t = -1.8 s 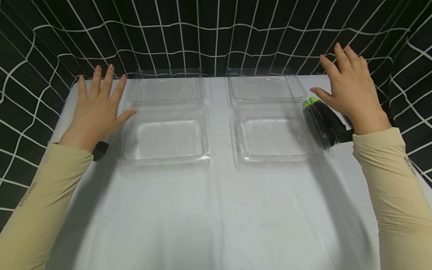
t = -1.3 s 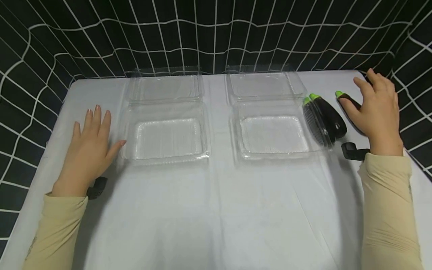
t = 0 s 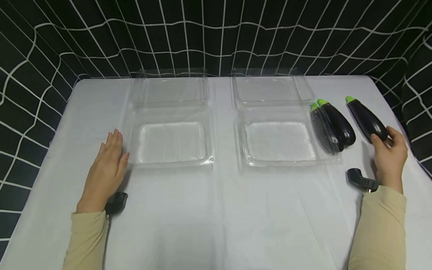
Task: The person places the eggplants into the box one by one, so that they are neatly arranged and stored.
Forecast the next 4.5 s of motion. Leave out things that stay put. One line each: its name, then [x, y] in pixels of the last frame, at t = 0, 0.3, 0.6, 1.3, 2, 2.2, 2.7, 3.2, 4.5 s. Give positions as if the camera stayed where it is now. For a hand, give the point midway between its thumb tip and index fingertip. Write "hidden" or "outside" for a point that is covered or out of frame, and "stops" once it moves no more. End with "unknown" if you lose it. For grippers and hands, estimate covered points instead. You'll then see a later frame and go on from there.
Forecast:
dark purple eggplant with green stem: [367, 120] [367, 120] [367, 120] [363, 121] [366, 122] [366, 123] [382, 117] [378, 97] [328, 80]
right hand: [377, 132] [378, 133] [373, 133] [371, 133] [373, 133] [373, 132] [384, 129] [386, 113] [347, 98]

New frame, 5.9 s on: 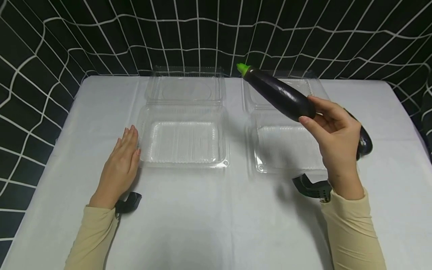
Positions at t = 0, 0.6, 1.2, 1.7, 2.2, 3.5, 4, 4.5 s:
dark purple eggplant with green stem: [279, 94] [258, 104] [231, 119] [219, 131] [208, 136] [191, 151] [189, 152] [187, 152]
right hand: [306, 111] [287, 118] [263, 130] [249, 138] [239, 142] [217, 151] stops

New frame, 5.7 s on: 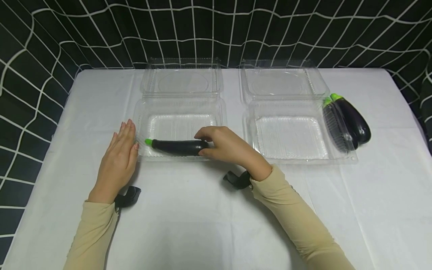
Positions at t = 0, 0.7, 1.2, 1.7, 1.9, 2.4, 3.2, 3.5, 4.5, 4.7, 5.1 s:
dark purple eggplant with green stem: [178, 147] [181, 137] [182, 133] stops
right hand: [209, 146] [217, 138] [238, 131] [258, 130] [268, 129] [292, 124] [322, 120] [331, 119] [372, 120] [373, 124] [368, 129]

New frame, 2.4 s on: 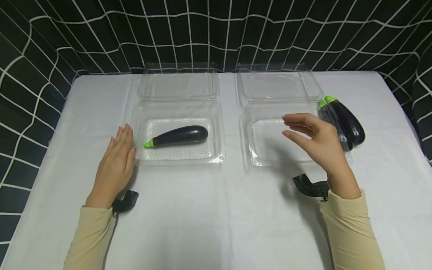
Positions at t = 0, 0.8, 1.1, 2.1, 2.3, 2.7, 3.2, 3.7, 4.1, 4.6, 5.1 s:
right hand: [287, 126] [316, 121] [325, 120] [366, 121] [366, 125] [362, 130] [356, 130] [353, 133] stops

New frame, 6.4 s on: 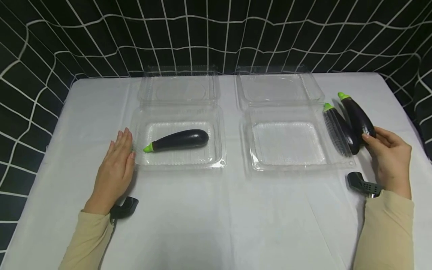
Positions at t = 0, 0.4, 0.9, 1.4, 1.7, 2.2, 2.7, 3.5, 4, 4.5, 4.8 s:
dark purple eggplant with green stem: [358, 117] [369, 117] [378, 109] [381, 97] [378, 96] [364, 92] [361, 91] [346, 95] [334, 99] [326, 100] [316, 105]
right hand: [361, 132] [372, 130] [380, 124] [386, 115] [383, 114] [376, 113] [374, 113] [362, 119] [353, 122] [346, 124] [337, 126]

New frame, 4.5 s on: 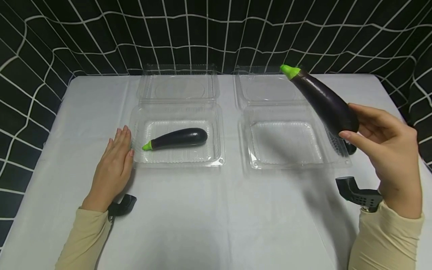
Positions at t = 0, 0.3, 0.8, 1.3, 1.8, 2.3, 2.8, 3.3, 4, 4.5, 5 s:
dark purple eggplant with green stem: [323, 100] [313, 105] [277, 115] [254, 123] [227, 132] [203, 145] [192, 152] [189, 152] [185, 148] [176, 152] [175, 154]
right hand: [342, 124] [334, 125] [303, 130] [280, 133] [256, 140] [231, 148] [219, 150] [213, 148] [210, 147] [203, 148] [202, 147]

